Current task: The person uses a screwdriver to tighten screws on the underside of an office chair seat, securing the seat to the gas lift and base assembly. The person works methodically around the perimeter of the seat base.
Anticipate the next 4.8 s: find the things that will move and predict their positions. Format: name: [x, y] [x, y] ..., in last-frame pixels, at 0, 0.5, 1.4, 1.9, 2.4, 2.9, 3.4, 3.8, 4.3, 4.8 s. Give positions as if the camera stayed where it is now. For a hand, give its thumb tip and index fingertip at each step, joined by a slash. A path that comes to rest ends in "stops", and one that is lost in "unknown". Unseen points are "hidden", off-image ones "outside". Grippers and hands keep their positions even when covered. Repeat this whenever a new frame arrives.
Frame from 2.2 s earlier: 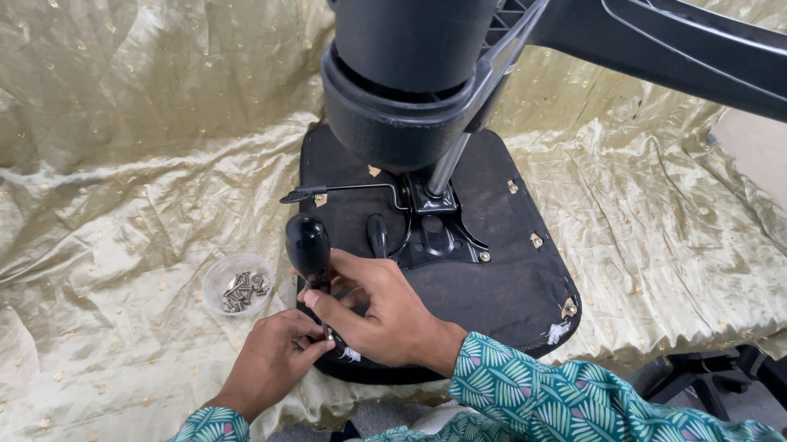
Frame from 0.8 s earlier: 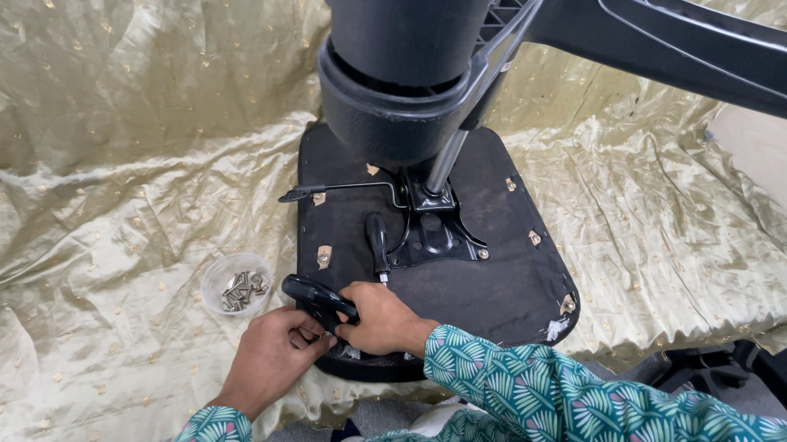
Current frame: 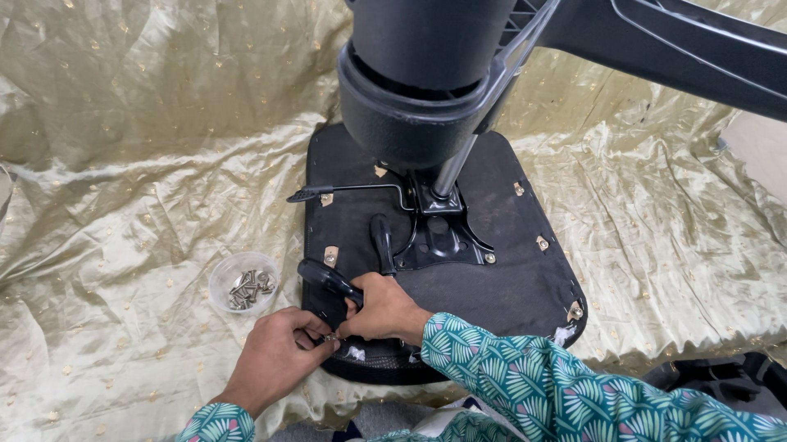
black-handled screwdriver: [339, 286] [340, 279] [331, 222] [338, 238] [353, 232] [351, 238] [341, 241] [337, 248] [338, 249] [353, 234]
left hand: [338, 347]/[325, 335] [341, 346]/[325, 342] [338, 343]/[333, 331] [337, 340]/[332, 321] [337, 346]/[334, 321] [337, 343]/[332, 317] [340, 341]/[331, 321] [336, 337]/[330, 323] [336, 336]/[329, 326] [335, 339]/[329, 318]
right hand: [341, 334]/[359, 319] [340, 334]/[361, 311] [316, 232]/[326, 247] [324, 255]/[324, 251] [338, 246]/[337, 240] [334, 250]/[334, 246] [326, 257]/[324, 253] [322, 270]/[320, 261] [325, 269]/[323, 260] [339, 255]/[335, 239]

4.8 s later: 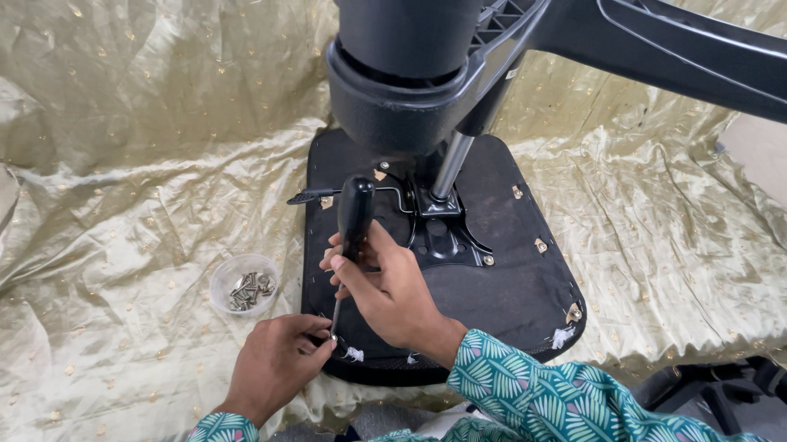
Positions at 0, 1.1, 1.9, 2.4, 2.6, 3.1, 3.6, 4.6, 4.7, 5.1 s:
black-handled screwdriver: [350, 237] [342, 252] [346, 249] [338, 251] [330, 255] [309, 268] [309, 264] [306, 257] [301, 262] [308, 239]
left hand: [333, 342]/[327, 321] [326, 346]/[325, 320] [327, 346]/[323, 321] [329, 344]/[323, 322] [332, 340]/[325, 328] [329, 342]/[325, 329] [333, 342]/[325, 335] [332, 344]/[322, 342] [332, 344]/[322, 336] [332, 344]/[325, 327]
right hand: [337, 258]/[333, 242] [332, 279]/[323, 269] [314, 271]/[334, 248] [309, 279]/[327, 256] [302, 284]/[319, 262] [295, 298]/[316, 285] [304, 296]/[296, 271] [294, 293]/[299, 279] [294, 301]/[295, 283] [308, 286]/[303, 275]

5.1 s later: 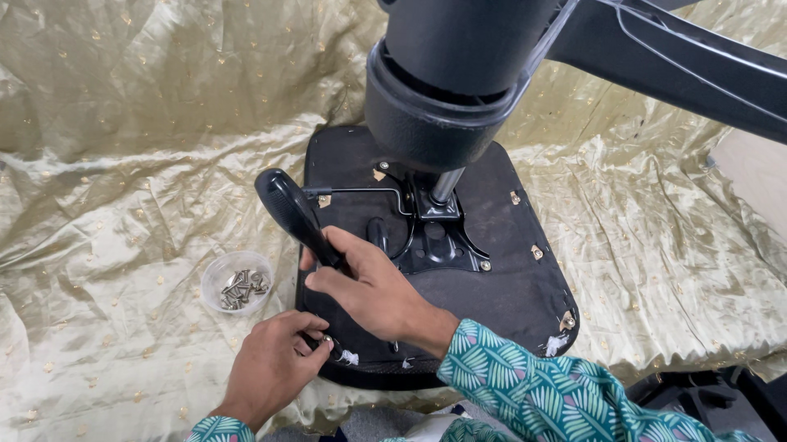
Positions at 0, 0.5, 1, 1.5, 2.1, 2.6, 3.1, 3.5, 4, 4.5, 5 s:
black-handled screwdriver: [314, 237] [330, 289] [329, 286] [325, 285] [323, 289] [342, 218] [351, 238] [366, 253] [375, 266] [341, 257] [332, 286]
left hand: [332, 343]/[325, 325] [329, 343]/[325, 330] [331, 352]/[329, 337] [327, 352]/[326, 342] [331, 353]/[326, 342] [328, 347]/[325, 321] [331, 350]/[327, 340] [336, 355]/[332, 340] [334, 353]/[329, 339] stops
right hand: [312, 285]/[306, 274] [339, 337]/[351, 322] [336, 339]/[355, 319] [333, 341]/[354, 310] [331, 331]/[348, 318] [326, 237]/[319, 250] [332, 260]/[324, 275] [351, 282]/[335, 286] [350, 298]/[341, 294] [316, 288]/[316, 287] [344, 325]/[357, 318]

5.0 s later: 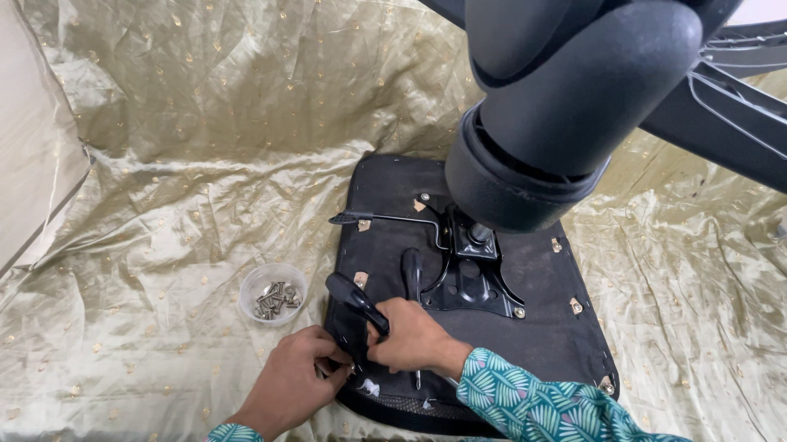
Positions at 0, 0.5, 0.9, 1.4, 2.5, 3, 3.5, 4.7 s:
right hand: [369, 349]/[382, 344] [361, 364]/[385, 343] stops

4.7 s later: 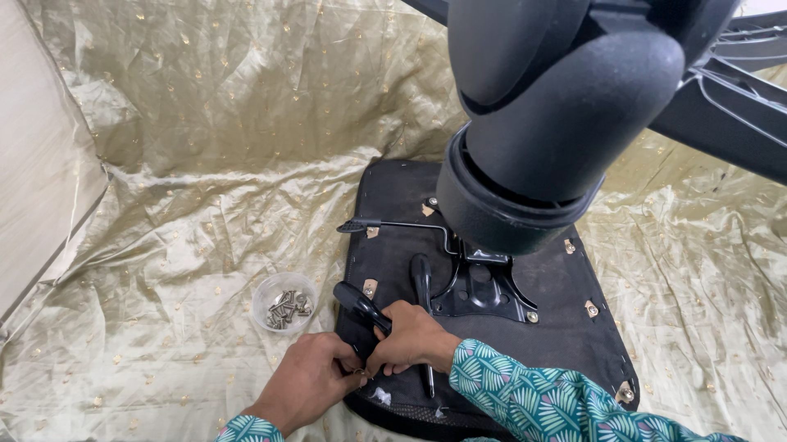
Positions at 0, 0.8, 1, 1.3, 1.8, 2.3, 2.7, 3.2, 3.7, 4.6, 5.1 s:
black-handled screwdriver: [369, 312] [378, 238] [393, 247] [411, 261] [407, 273] [405, 286] [384, 293] [357, 296] [361, 295] [371, 315] [370, 315]
left hand: [360, 382]/[359, 368] [362, 375]/[363, 362] [362, 374]/[360, 363] [358, 373]/[359, 339] [360, 376]/[358, 362] [364, 377]/[360, 366] [359, 377]/[355, 363] [361, 378]/[354, 367] [361, 376]/[354, 367] [360, 377]/[360, 365] [358, 379]/[350, 380]
right hand: [371, 372]/[389, 345] [356, 252]/[362, 273] [370, 255]/[365, 267] [393, 272]/[382, 279] [385, 286]/[377, 294] [376, 306]/[370, 311] [360, 321]/[357, 317] [333, 332]/[335, 302] [332, 321]/[348, 303] [369, 370]/[388, 353] [370, 369]/[390, 344]

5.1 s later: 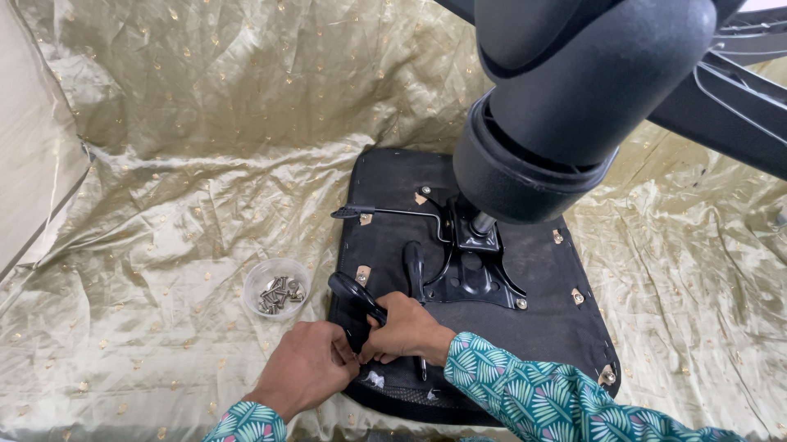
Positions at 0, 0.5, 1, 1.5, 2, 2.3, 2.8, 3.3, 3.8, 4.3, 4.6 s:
black-handled screwdriver: [364, 302] [364, 302] [364, 303] [364, 301] [365, 302] [367, 303] [381, 250] [430, 260] [415, 270] [377, 278] [372, 283]
left hand: [352, 366]/[344, 367] [356, 369]/[346, 358] [355, 371]/[346, 360] [351, 369]/[349, 361] [352, 367]/[356, 353] [355, 367]/[350, 359] [353, 360]/[356, 347] stops
right hand: [364, 356]/[384, 331] [363, 356]/[383, 333] [364, 359]/[383, 334] [363, 358]/[383, 333] [365, 358]/[384, 334] [366, 356]/[386, 335] [355, 265]/[372, 281] [385, 246]/[415, 288] [369, 259]/[393, 306] [353, 294]/[346, 295] [341, 308]/[344, 297]

